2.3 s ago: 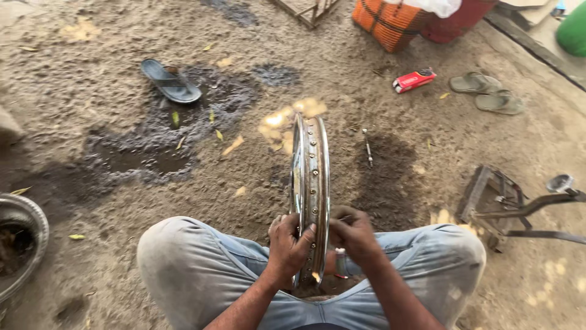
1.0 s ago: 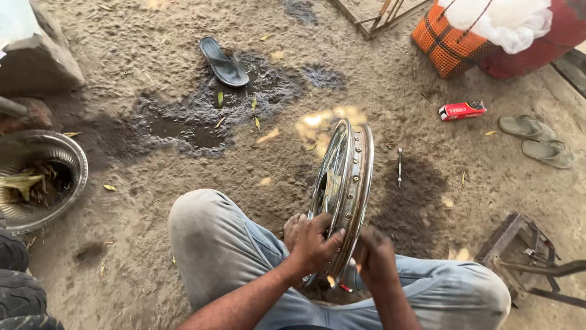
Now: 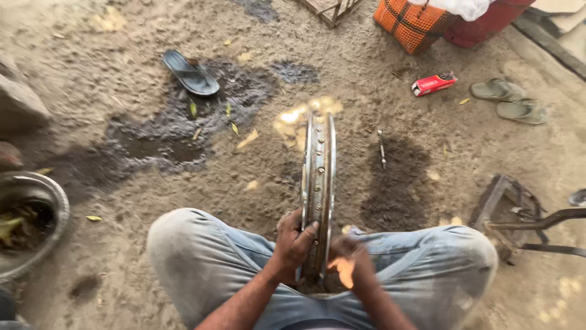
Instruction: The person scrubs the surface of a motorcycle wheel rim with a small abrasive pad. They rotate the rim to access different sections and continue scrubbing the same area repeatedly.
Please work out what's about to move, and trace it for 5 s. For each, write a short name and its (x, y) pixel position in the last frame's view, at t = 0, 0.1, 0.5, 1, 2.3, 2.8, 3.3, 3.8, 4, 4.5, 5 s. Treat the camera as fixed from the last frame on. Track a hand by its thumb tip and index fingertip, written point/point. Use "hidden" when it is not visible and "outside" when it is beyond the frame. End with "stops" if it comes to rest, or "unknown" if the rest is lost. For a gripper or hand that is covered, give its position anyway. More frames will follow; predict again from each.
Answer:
small thin dark hand tool: hidden hidden hidden (336, 228) (338, 204) (335, 217) (333, 229) (331, 233) (330, 234) (328, 238) (335, 234)
left hand: (316, 225)/(318, 220) (319, 223)/(321, 223) (312, 215)/(306, 197) (318, 221)/(318, 213) (320, 223)/(323, 209) (326, 218)/(325, 211) (316, 217)/(317, 211) (309, 221)/(312, 204) (318, 216)/(319, 207) (312, 222)/(316, 211) (311, 224)/(313, 208)
right hand: (333, 234)/(330, 247) (332, 246)/(325, 256) (334, 219)/(329, 221) (337, 229)/(336, 230) (344, 197)/(344, 202) (350, 195)/(349, 202) (339, 230)/(338, 234) (336, 242)/(339, 248) (345, 209)/(345, 217) (334, 243)/(333, 249) (329, 247)/(327, 251)

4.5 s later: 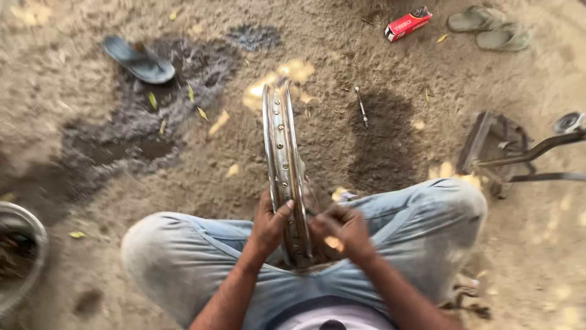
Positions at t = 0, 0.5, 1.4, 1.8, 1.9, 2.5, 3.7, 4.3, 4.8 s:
chrome spoked motorcycle wheel rim: (284, 172) (284, 172) (296, 169) stops
small thin dark hand tool: (312, 215) (318, 209) (329, 200) (331, 197) (334, 192) hidden hidden hidden hidden
left hand: (291, 203)/(294, 190) (290, 206)/(290, 188) (305, 215)/(296, 184) (308, 212)/(295, 189) (307, 212)/(295, 192) (310, 216)/(306, 207) (306, 218)/(301, 204) stops
right hand: (319, 219)/(319, 224) (315, 224)/(313, 228) (337, 208)/(334, 203) (325, 200)/(320, 192) (328, 198)/(326, 190) (328, 215)/(326, 209) (318, 220)/(314, 210) (315, 217)/(306, 205) (316, 219)/(309, 210)

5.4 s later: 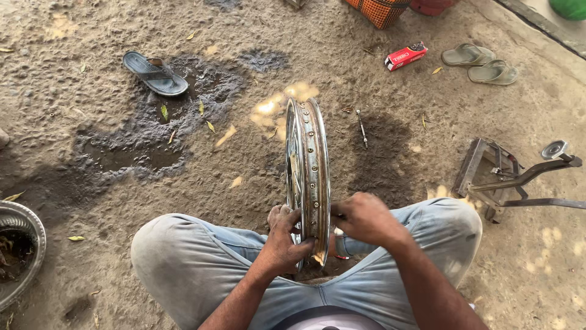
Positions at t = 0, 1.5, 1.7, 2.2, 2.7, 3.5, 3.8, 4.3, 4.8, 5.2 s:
chrome spoked motorcycle wheel rim: (309, 182) (311, 181) (310, 181) (309, 181) (309, 182) (297, 182) stops
left hand: (311, 243)/(306, 219) (316, 243)/(315, 227) (316, 244)/(317, 230) (317, 243)/(317, 223) (315, 243)/(315, 220) (302, 205)/(298, 202) (305, 213)/(303, 206) stops
right hand: (331, 221)/(332, 217) (343, 230)/(337, 220) (322, 246)/(307, 226) (327, 243)/(320, 230) (330, 243)/(324, 231) (313, 212)/(316, 216) (316, 215)/(320, 216) (318, 172)/(310, 172) (324, 217)/(329, 224) (312, 173)/(305, 172)

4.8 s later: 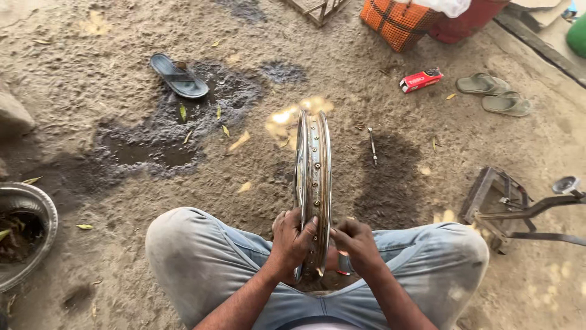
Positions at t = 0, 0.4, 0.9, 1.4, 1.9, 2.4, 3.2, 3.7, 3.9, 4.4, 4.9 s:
left hand: (315, 220)/(313, 219) (313, 219)/(315, 216) (314, 219)/(315, 212) (310, 217)/(312, 212) (306, 221)/(311, 218) (308, 219)/(311, 215) (309, 225)/(310, 219) (308, 220)/(311, 215) (311, 225)/(313, 225) (310, 216)/(308, 199) (311, 229)/(310, 220)
right hand: (331, 230)/(336, 237) (324, 185)/(317, 184) (334, 203)/(335, 216) (329, 226)/(329, 231) (316, 241)/(320, 245) (333, 216)/(331, 219) (327, 239)/(330, 246) (328, 210)/(327, 219) (324, 239)/(324, 246) (322, 226)/(316, 231) (332, 233)/(336, 236)

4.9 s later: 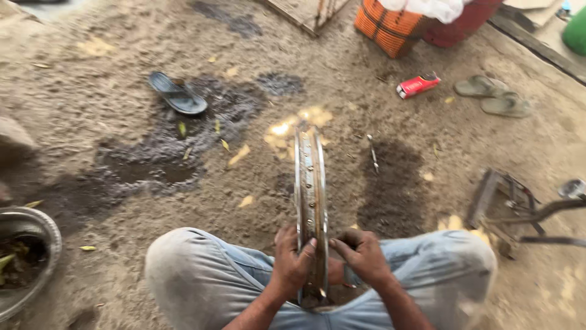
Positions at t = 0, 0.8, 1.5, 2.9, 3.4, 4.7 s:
left hand: (313, 243)/(311, 233) (316, 241)/(314, 223) (308, 237)/(313, 221) (304, 236)/(309, 226) (307, 234)/(309, 220) (308, 222)/(308, 210)
right hand: (335, 244)/(340, 248) (342, 224)/(338, 226) (332, 233)/(334, 240) (333, 255)/(334, 260) (336, 225)/(336, 237) (315, 251)/(312, 233)

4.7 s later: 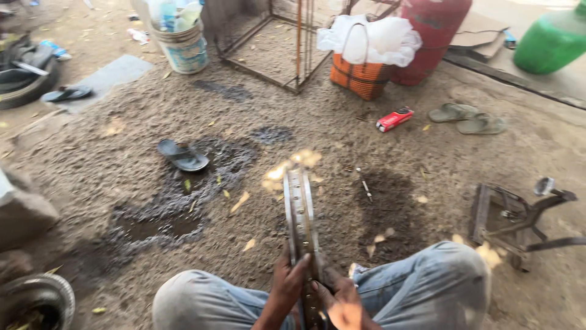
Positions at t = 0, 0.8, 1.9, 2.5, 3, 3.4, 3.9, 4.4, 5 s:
small thin dark hand tool: hidden (328, 257) (322, 238) (325, 240) (327, 243) (326, 252) (325, 263) (327, 266) (330, 270)
left hand: (307, 256)/(306, 245) (308, 265)/(306, 256) (307, 272)/(305, 265) (316, 275)/(311, 270) (310, 275)/(306, 268) (312, 273)/(310, 266) (307, 272)/(303, 265) (309, 272)/(308, 264) (317, 291)/(315, 270)
right hand: (315, 284)/(312, 267) (334, 262)/(335, 262) (326, 252)/(325, 224) (332, 293)/(327, 291) (330, 261)/(327, 221) (333, 297)/(327, 287) (330, 268)/(329, 253) (320, 294)/(314, 285) (329, 278)/(328, 272)

